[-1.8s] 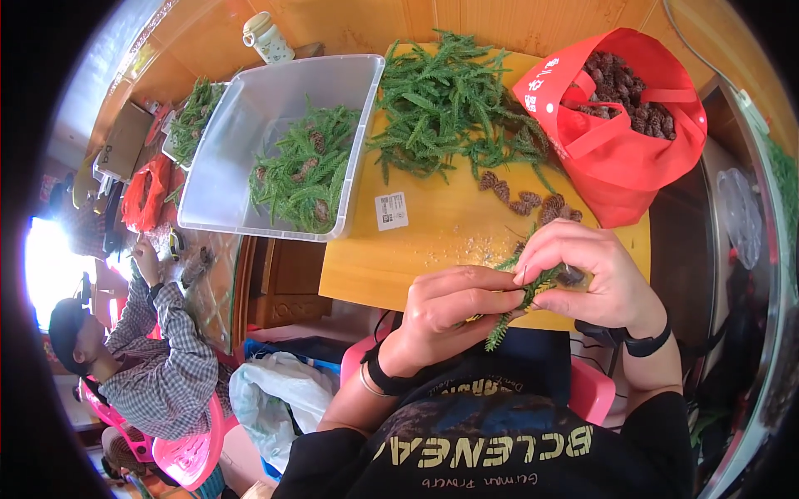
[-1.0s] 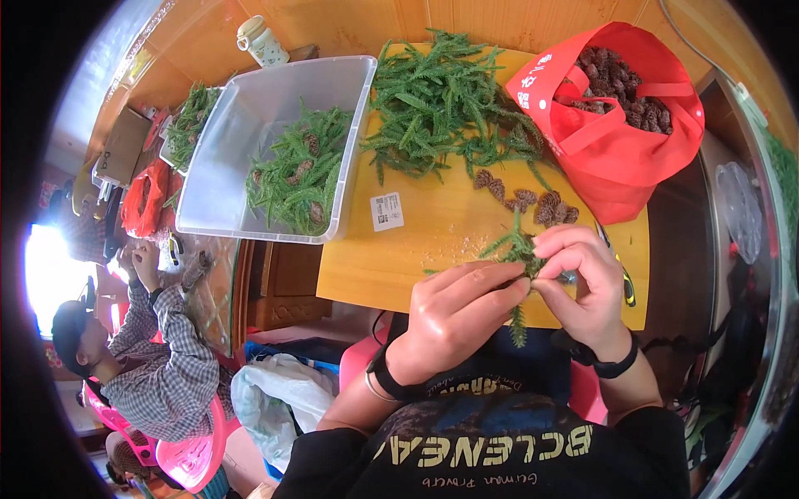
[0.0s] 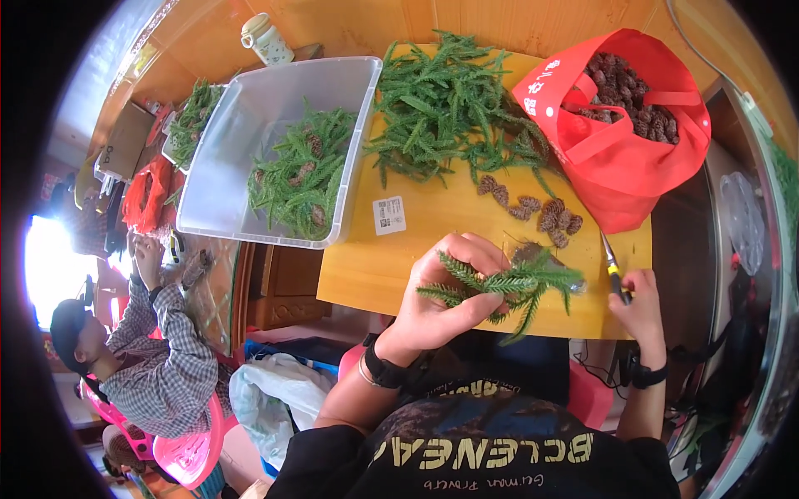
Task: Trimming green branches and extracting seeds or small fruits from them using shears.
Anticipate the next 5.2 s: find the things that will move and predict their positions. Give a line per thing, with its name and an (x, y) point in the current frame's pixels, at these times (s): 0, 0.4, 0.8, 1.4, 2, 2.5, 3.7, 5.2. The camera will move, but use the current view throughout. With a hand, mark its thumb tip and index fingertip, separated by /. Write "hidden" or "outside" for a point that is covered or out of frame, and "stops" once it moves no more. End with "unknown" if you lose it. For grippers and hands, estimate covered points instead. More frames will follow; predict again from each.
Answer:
green fir sprig with pine cone: (506, 286) (505, 308) (509, 345) (503, 341) (505, 344) (498, 277) (498, 318) (477, 273)
yellow and black pliers: (614, 271) (651, 303) (594, 308) (583, 311) (583, 319) (588, 290) (591, 303) (570, 288)
left hand: (496, 296)/(488, 272) (492, 310)/(490, 280) (497, 342)/(504, 309) (488, 339)/(499, 308) (489, 347)/(500, 316) (500, 295)/(506, 280) (487, 321)/(495, 289) (491, 283)/(486, 263)
right hand: (619, 297)/(630, 284) (643, 342)/(649, 334) (611, 336)/(625, 324) (606, 331)/(616, 321) (604, 334)/(619, 327) (604, 317)/(622, 314) (612, 339)/(627, 324) (590, 338)/(616, 323)

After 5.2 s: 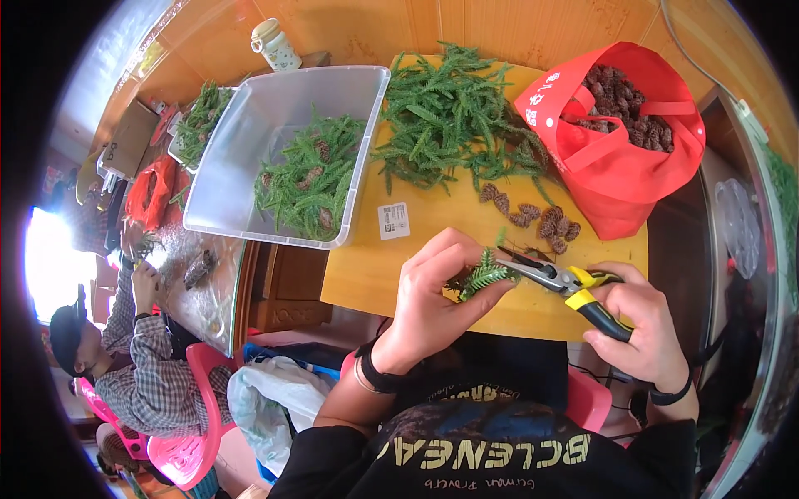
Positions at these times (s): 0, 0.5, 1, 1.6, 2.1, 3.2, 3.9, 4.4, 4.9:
green fir sprig with pine cone: (484, 274) (486, 285) (488, 312) (485, 313) (485, 304) (482, 325) (478, 327) (470, 283) (473, 329)
yellow and black pliers: (573, 288) (592, 281) (576, 285) (569, 293) (570, 290) (571, 292) (571, 299) (573, 289) (568, 291)
left hand: (498, 285)/(493, 264) (495, 281)/(483, 269) (499, 305)/(493, 293) (496, 307)/(484, 300) (497, 301)/(483, 292) (487, 307)/(486, 301) (485, 318)/(476, 306) (483, 280)/(478, 273) (479, 303)/(474, 304)
right hand: (593, 337)/(617, 321) (609, 331)/(633, 313) (600, 322)/(621, 307) (590, 317)/(604, 311) (591, 322)/(609, 314) (589, 329)/(606, 317) (589, 318)/(608, 314) (592, 335)/(614, 323) (589, 328)/(605, 315)

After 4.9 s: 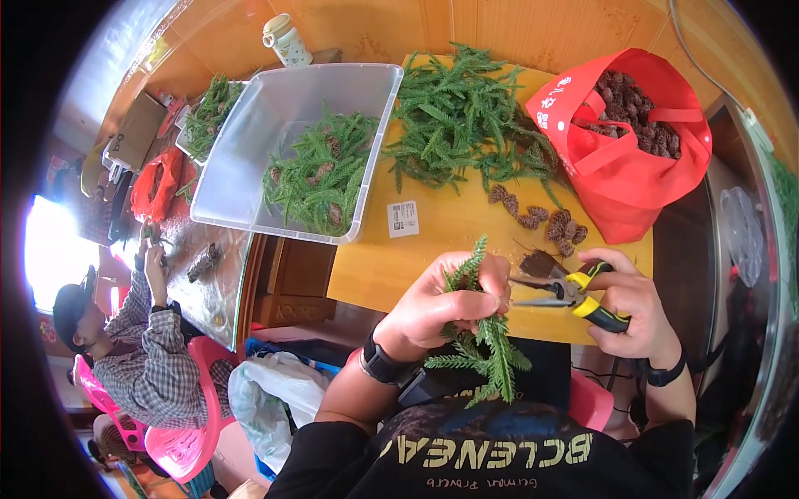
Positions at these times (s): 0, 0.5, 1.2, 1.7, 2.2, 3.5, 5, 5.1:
green fir sprig with pine cone: (482, 328) (482, 337) (482, 291) (482, 321) (486, 286) (479, 314) (475, 317) (475, 320)
left hand: (489, 303)/(483, 303) (492, 318)/(490, 316) (491, 284)/(479, 283) (492, 300)/(487, 297) (488, 267)/(486, 267) (487, 291)/(484, 289) (482, 293)/(476, 291) (481, 297)/(477, 295)
right hand: (593, 330)/(610, 318) (590, 325)/(607, 317) (588, 316)/(608, 315) (586, 332)/(601, 320) (585, 332)/(592, 330) (574, 318)/(593, 314) stops

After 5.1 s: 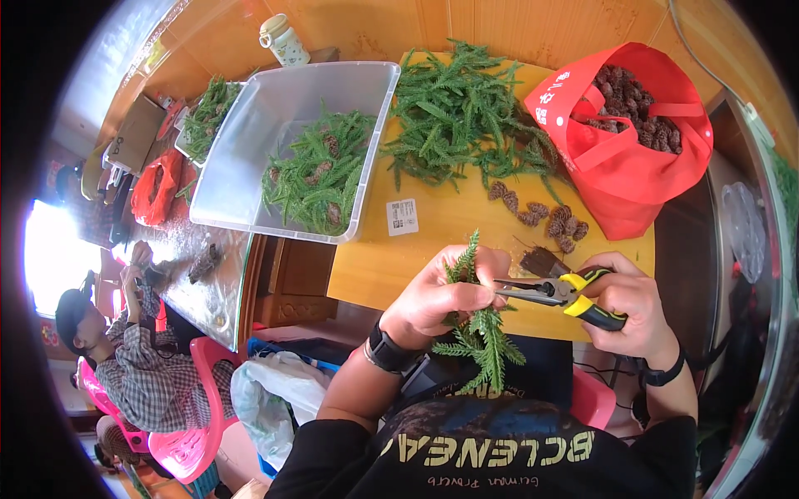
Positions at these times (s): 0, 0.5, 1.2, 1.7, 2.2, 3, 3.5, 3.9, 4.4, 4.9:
green fir sprig with pine cone: (478, 322) (480, 330) (479, 332) (482, 336) (492, 291) (493, 275) (496, 288) (502, 291) (499, 298) (482, 330)
yellow and black pliers: (569, 293) (572, 299) (572, 307) (575, 311) (591, 289) (586, 285) (594, 304) (595, 326) (589, 348) (602, 374)
left hand: (484, 298)/(479, 295) (488, 305)/(482, 304) (487, 313)/(487, 309) (488, 320)/(488, 314) (505, 290)/(499, 280) (505, 291)/(507, 264) (507, 308)/(498, 288) (508, 314)/(509, 293) (506, 324)/(506, 308) (481, 351)/(485, 332)
right hand: (586, 318)/(604, 314) (589, 328)/(605, 318) (589, 330)/(607, 324) (591, 335)/(607, 328) (601, 331)/(624, 321) (600, 311)/(618, 314) (610, 339)/(639, 322) (620, 350)/(617, 349) (627, 371)/(619, 389) (639, 418)/(622, 416)

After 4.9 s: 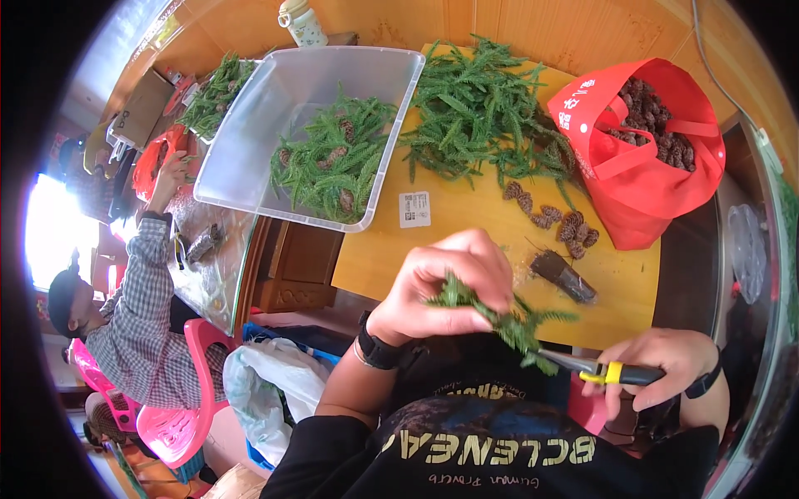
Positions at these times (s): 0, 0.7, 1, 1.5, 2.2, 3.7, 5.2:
green fir sprig with pine cone: (497, 317) (503, 289) (505, 297) (505, 300) (499, 289) (507, 278) (514, 267)
yellow and black pliers: (604, 372) (591, 299) (590, 309) (592, 314) (592, 298) (602, 293) (601, 298)
left hand: (495, 338)/(500, 320) (511, 300)/(508, 282) (508, 306)/(509, 294) (510, 310)/(509, 298) (508, 301)/(505, 289) (524, 291)/(515, 273) (528, 298)/(505, 286)
right hand: (638, 416)/(622, 414) (597, 339)/(620, 323) (595, 345)/(613, 326) (600, 342)/(614, 327) (598, 335)/(611, 319) (599, 339)/(614, 310) (618, 316)/(636, 309)

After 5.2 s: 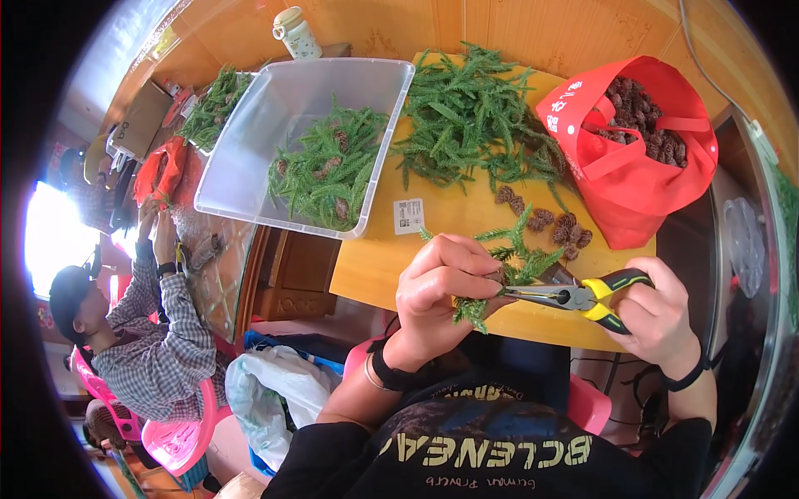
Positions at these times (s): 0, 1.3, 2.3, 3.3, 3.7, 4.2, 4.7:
green fir sprig with pine cone: (499, 272) (455, 268) (524, 328) (395, 176) (299, 155) stops
yellow and black pliers: (591, 299) (616, 269) stops
left hand: (515, 301)/(490, 291) (436, 264)/(428, 237) (510, 339)/(500, 310) (345, 194)/(328, 155) (350, 167)/(315, 134) (506, 253)/(510, 227) (508, 250)/(512, 236)
right hand: (609, 317)/(626, 309) (615, 299)/(626, 297) (515, 355)/(545, 276) (554, 314)/(561, 266) (564, 305)/(564, 272) (544, 268)/(542, 236) (538, 282)/(536, 253)

